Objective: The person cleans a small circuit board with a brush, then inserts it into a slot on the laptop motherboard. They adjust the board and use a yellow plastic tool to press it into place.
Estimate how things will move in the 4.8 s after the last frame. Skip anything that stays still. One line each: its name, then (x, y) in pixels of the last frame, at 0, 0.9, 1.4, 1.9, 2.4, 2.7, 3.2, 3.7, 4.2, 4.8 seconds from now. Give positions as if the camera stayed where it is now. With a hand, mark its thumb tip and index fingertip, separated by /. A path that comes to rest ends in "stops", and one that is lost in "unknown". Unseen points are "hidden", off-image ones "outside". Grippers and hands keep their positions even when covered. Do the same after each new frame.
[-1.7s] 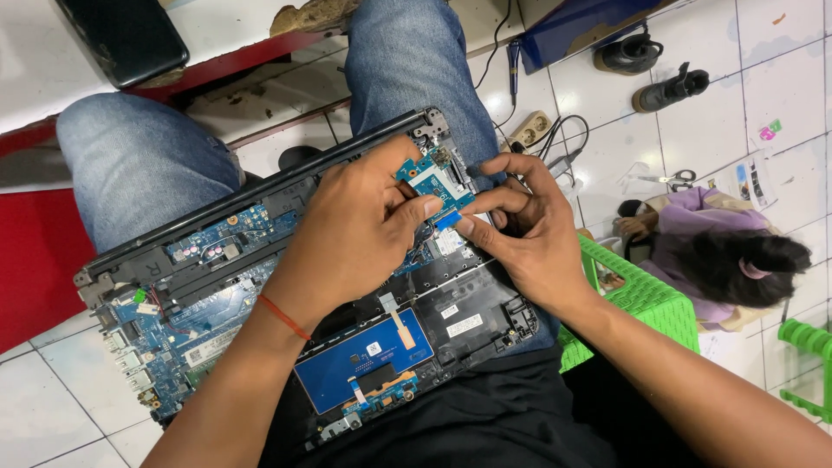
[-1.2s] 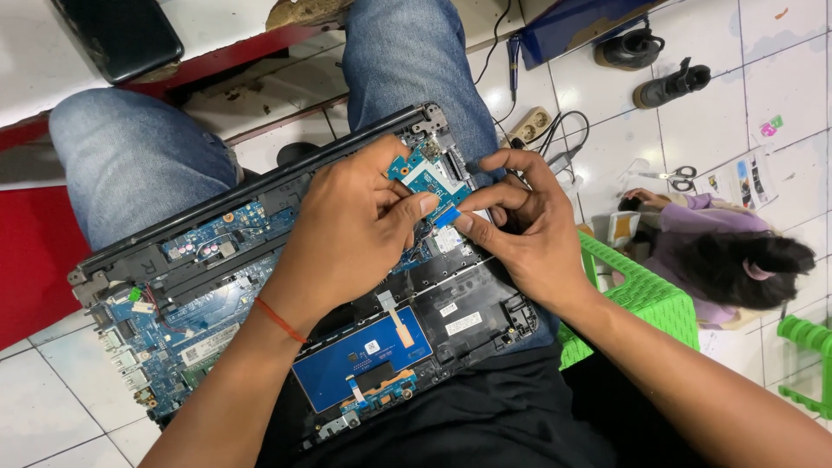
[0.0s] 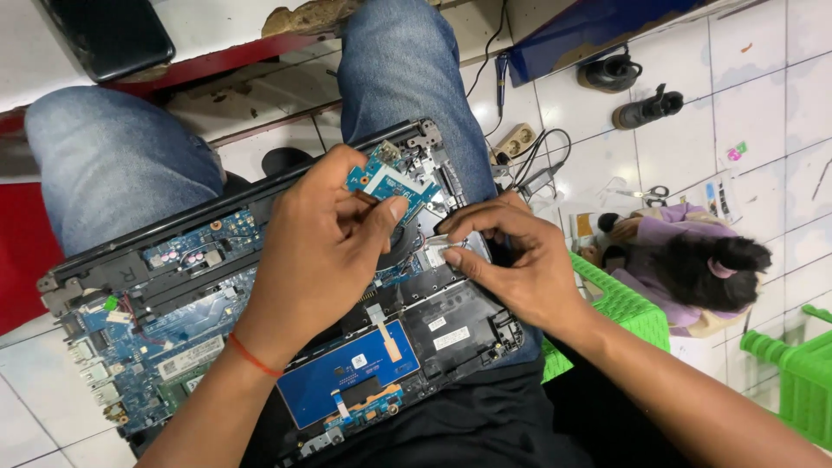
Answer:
small blue circuit board: (393, 183) (391, 204) (392, 211) (394, 204) (396, 214) (396, 217) (403, 208) (414, 192) (430, 184) (433, 187)
left hand: (402, 204)/(379, 178) (402, 221)/(375, 216) (403, 223)/(382, 223) (404, 215)/(389, 221) (406, 223)/(386, 227) (405, 226)/(385, 225) (407, 220)/(387, 220) (416, 210)/(402, 197) (424, 197)/(414, 181) (432, 199)/(427, 170)
right hand: (445, 255)/(450, 239) (452, 246)/(464, 223) (457, 248)/(449, 247) (454, 250)/(451, 249) (458, 256)/(450, 254) (478, 258)/(448, 254) (443, 239)/(455, 212) (446, 241)/(445, 219) (451, 231)/(450, 221) (450, 231)/(448, 223)

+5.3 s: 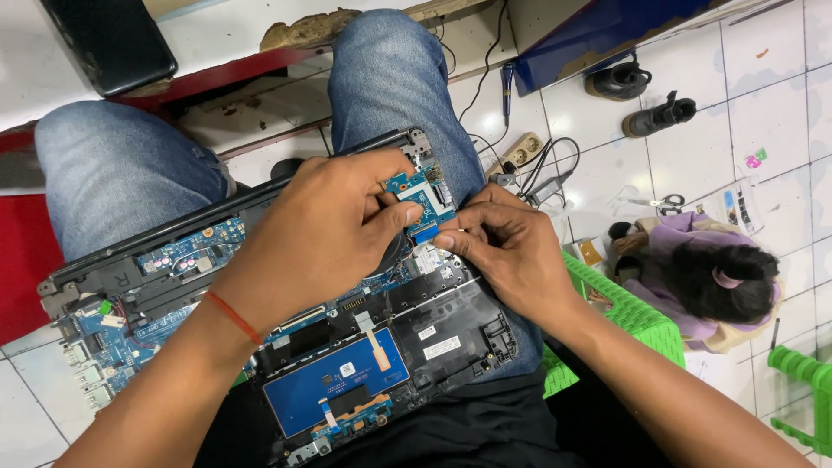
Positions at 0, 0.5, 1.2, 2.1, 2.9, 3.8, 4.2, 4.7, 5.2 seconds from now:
left hand: (415, 211)/(398, 217) (415, 209)/(394, 214) (416, 210)/(400, 207) (411, 211)/(380, 213) (413, 210)/(396, 211) (413, 211)/(384, 218) (410, 210)/(398, 208) (411, 211)/(401, 204) (409, 206)/(400, 166)

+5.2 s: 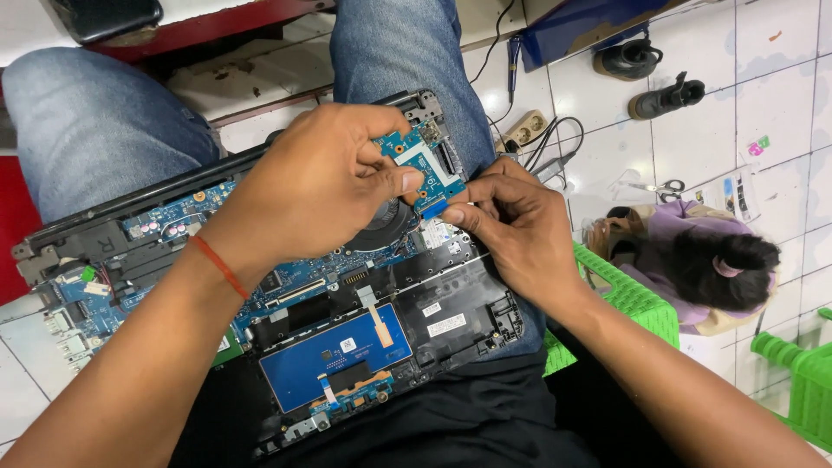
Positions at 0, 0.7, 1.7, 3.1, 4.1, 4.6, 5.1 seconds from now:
small blue circuit board: (424, 161) (423, 160) (428, 167) (428, 169) (371, 181) (374, 188) (378, 189)
left hand: (418, 175)/(407, 132) (420, 173)/(410, 128) (418, 179)/(381, 187) (417, 182)/(372, 187) (371, 195)/(351, 205) (371, 204)/(350, 208) (372, 204)/(353, 210)
right hand: (444, 208)/(450, 210) (446, 206)/(451, 207) (445, 201)/(458, 218) (444, 205)/(454, 212) (458, 234)/(448, 218) (453, 229)/(451, 219) (450, 236)/(474, 248)

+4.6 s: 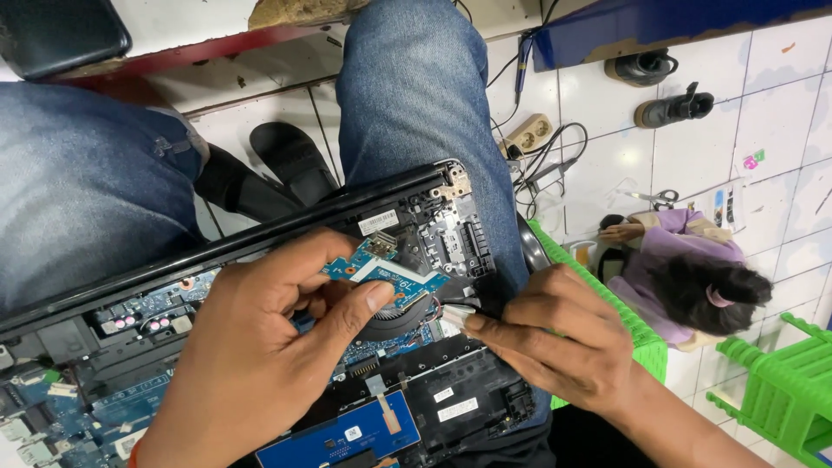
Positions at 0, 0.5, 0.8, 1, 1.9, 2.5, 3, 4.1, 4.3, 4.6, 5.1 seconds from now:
small blue circuit board: (386, 270) (390, 272) (390, 272) (390, 271) (400, 295) (529, 239) (460, 296) (445, 333) (432, 346) (435, 364) (414, 341)
left hand: (382, 293)/(357, 291) (384, 293)/(361, 294) (384, 295)/(363, 291) (385, 293)/(363, 293) (403, 315)/(378, 318) (458, 330)/(450, 320) (452, 336)/(437, 263) (447, 351)/(440, 320) (434, 364)/(442, 331) (436, 385)/(457, 361) (423, 351)/(420, 342)
right hand: (474, 330)/(473, 321) (467, 327)/(494, 347) (472, 325)/(496, 321) (467, 317)/(482, 289) (478, 364)/(476, 327) (546, 272)/(534, 250) (504, 308)/(483, 247) (475, 339)/(491, 333) (476, 332)/(494, 331) (480, 334)/(499, 335) (485, 356)/(493, 345)

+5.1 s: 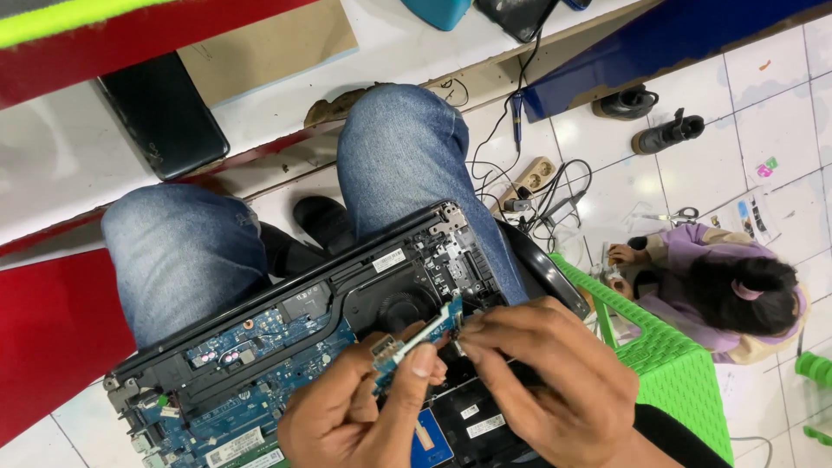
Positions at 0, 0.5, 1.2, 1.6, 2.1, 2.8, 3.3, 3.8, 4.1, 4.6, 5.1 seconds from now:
small blue circuit board: (419, 341) (403, 307) (436, 286) (442, 282) (449, 284) (456, 287) (455, 275) (453, 273) stops
left hand: (424, 346)/(424, 343) (404, 320)/(397, 333) (437, 292)/(395, 326) (446, 292)/(401, 317) (452, 297)/(410, 313) (459, 296)/(414, 321) (463, 286)/(438, 288) (459, 282)/(428, 303) (461, 281)/(426, 304) (458, 277)/(442, 280) (459, 281)/(450, 241)
right hand: (469, 343)/(474, 335) (468, 332)/(467, 302) (467, 321)/(469, 307) (467, 319)/(484, 306) (465, 318)/(481, 312) (469, 318)/(479, 307) (471, 317)/(478, 304) stops

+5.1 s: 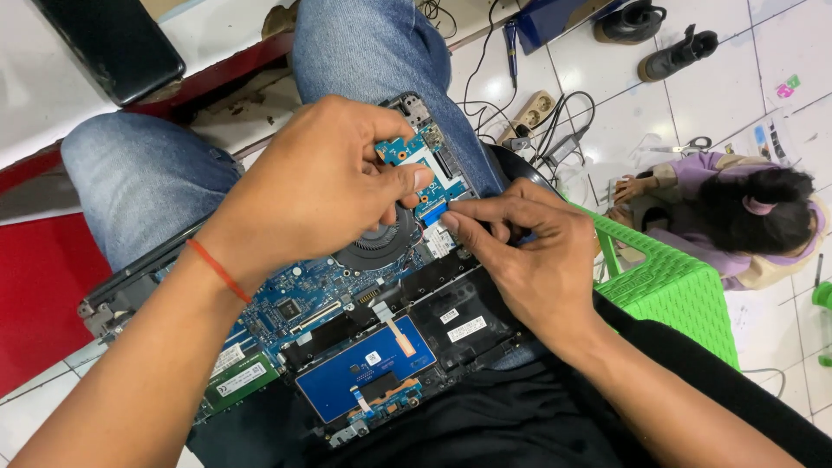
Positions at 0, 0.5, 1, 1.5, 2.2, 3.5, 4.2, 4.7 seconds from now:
small blue circuit board: (422, 165) (422, 169) (428, 177) (435, 182) (423, 174) (426, 179) (420, 170) (421, 169)
left hand: (426, 174)/(419, 141) (430, 180)/(417, 160) (432, 181)/(378, 204) (445, 193)/(407, 212) (421, 183)/(415, 157) (426, 187)/(384, 217) (425, 180)/(415, 161) (424, 180)/(411, 133)
right hand: (446, 213)/(452, 204) (447, 212)/(451, 206) (448, 213)/(452, 207) (448, 214)/(453, 208) (445, 216)/(454, 201) (445, 213)/(451, 205) (445, 212)/(469, 189) (446, 214)/(462, 177)

